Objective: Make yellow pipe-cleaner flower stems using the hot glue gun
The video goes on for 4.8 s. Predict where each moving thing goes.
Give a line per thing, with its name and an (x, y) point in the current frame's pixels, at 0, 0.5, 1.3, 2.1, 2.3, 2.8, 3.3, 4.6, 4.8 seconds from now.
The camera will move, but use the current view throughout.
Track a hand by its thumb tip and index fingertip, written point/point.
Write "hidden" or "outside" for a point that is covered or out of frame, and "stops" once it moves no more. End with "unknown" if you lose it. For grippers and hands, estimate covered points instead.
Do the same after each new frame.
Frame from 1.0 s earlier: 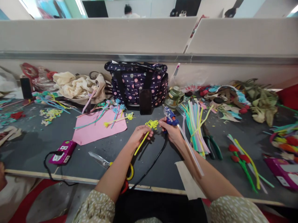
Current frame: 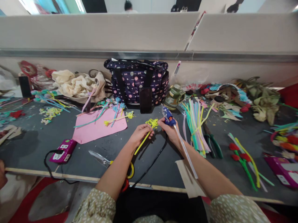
yellow pipe-cleaner flower stem: (145, 138) (146, 138) (145, 138) (146, 138) (147, 137) (146, 136) (145, 137) (149, 128) (149, 128)

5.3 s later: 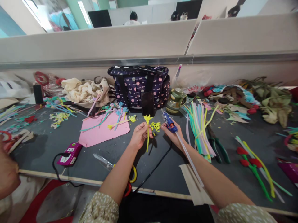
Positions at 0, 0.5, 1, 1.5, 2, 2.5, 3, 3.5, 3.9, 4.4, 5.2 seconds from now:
blue hot glue gun: (169, 123) (166, 127) (164, 129) (164, 129) (164, 130) (164, 130) (164, 131) (164, 130) (164, 130) (165, 128) (159, 125)
yellow pipe-cleaner flower stem: (148, 133) (148, 134) (148, 135) (149, 135) (148, 136) (149, 136) (149, 136) (149, 136) (149, 135) (148, 133) (140, 133)
left hand: (149, 125)/(149, 128) (148, 124)/(149, 126) (148, 125)/(150, 126) (149, 126)/(150, 127) (149, 126)/(150, 128) (149, 126)/(150, 128) (149, 126)/(150, 128) (149, 126)/(150, 127) (149, 126)/(149, 127) (147, 125)/(148, 126) (141, 124)/(141, 124)
right hand: (161, 127)/(165, 126) (160, 131)/(160, 131) (156, 134)/(157, 133) (156, 134)/(159, 136) (157, 134)/(160, 138) (157, 135)/(161, 139) (157, 135)/(160, 138) (157, 134)/(161, 139) (156, 135)/(160, 138) (157, 132)/(161, 134) (157, 131)/(159, 129)

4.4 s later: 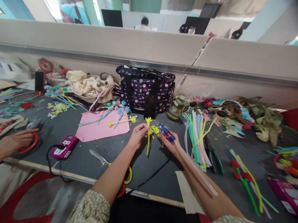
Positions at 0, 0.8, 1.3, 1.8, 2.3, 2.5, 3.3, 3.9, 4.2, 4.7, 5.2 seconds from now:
blue hot glue gun: (166, 133) (160, 129) (158, 129) (164, 127) (154, 129) (159, 127) (169, 125) (170, 125) (173, 124) (176, 124) (174, 126)
yellow pipe-cleaner flower stem: (149, 136) (141, 134) (141, 133) (143, 134) (142, 133) (142, 134) (148, 138) (148, 137) (146, 138) (145, 141) (147, 143)
left hand: (150, 127)/(149, 129) (143, 125)/(143, 126) (141, 124)/(142, 125) (144, 125)/(144, 126) (142, 124)/(142, 125) (143, 125)/(143, 125) (153, 129)/(152, 131) (153, 129)/(151, 131) (152, 130)/(151, 131) (154, 134)/(153, 136) (155, 138)/(155, 139)
right hand: (158, 135)/(162, 138) (157, 135)/(159, 133) (155, 136)/(157, 134) (157, 132)/(160, 131) (154, 136)/(155, 132) (155, 133)/(157, 132) (159, 129)/(160, 128) (159, 129)/(160, 129) (162, 129)/(165, 128) (166, 129)/(170, 130) (165, 132)/(167, 132)

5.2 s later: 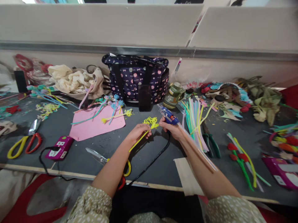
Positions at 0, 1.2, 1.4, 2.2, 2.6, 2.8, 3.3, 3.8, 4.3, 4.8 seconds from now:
yellow pipe-cleaner flower stem: (142, 136) (142, 137) (142, 138) (142, 138) (142, 138) (142, 138) (145, 137) (147, 131) (148, 131) (148, 128)
left hand: (151, 130)/(151, 131) (152, 131)/(151, 133) (152, 130)/(151, 133) (153, 131)/(152, 133) (152, 131)/(151, 133) (152, 131)/(152, 133) (153, 128)/(151, 131) (149, 123)/(149, 125) stops

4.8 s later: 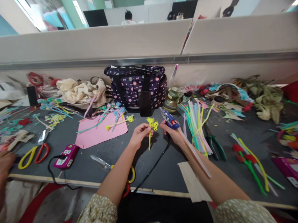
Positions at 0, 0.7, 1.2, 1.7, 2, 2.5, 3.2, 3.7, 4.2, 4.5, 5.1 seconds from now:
blue hot glue gun: (170, 120) (172, 120) (168, 122) (164, 128) stops
left hand: (151, 128)/(151, 128) (155, 131)/(154, 131) (147, 126)/(146, 124) stops
right hand: (161, 125)/(163, 125) (162, 124)/(165, 125) (164, 124)/(160, 125) (155, 131)/(156, 132) (154, 133)/(156, 132) (153, 133)/(157, 133) stops

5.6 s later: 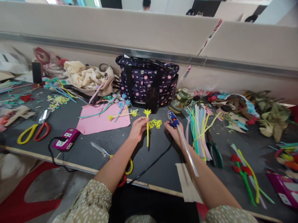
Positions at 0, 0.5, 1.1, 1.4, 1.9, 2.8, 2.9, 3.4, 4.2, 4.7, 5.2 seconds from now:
blue hot glue gun: (173, 119) (161, 121) (162, 121) (175, 119) (177, 119) (177, 118) (177, 118) (176, 119) (174, 119) (174, 119) (178, 118)
yellow pipe-cleaner flower stem: (148, 128) (144, 127) (145, 127) (147, 129) (149, 130) (151, 138) stops
left hand: (149, 119)/(147, 119) (145, 118)/(144, 119) (146, 119)/(145, 119) (150, 121)/(148, 121) (153, 122)/(151, 122) (158, 130)/(157, 130) stops
right hand: (165, 123)/(167, 124) (159, 127)/(160, 124) (159, 126)/(161, 124) (165, 123)/(167, 122) (166, 123)/(170, 122) (166, 122)/(168, 122) (166, 123)/(168, 122) (165, 123)/(168, 123) (165, 124)/(166, 124) (164, 124)/(166, 124) (167, 122)/(169, 122)

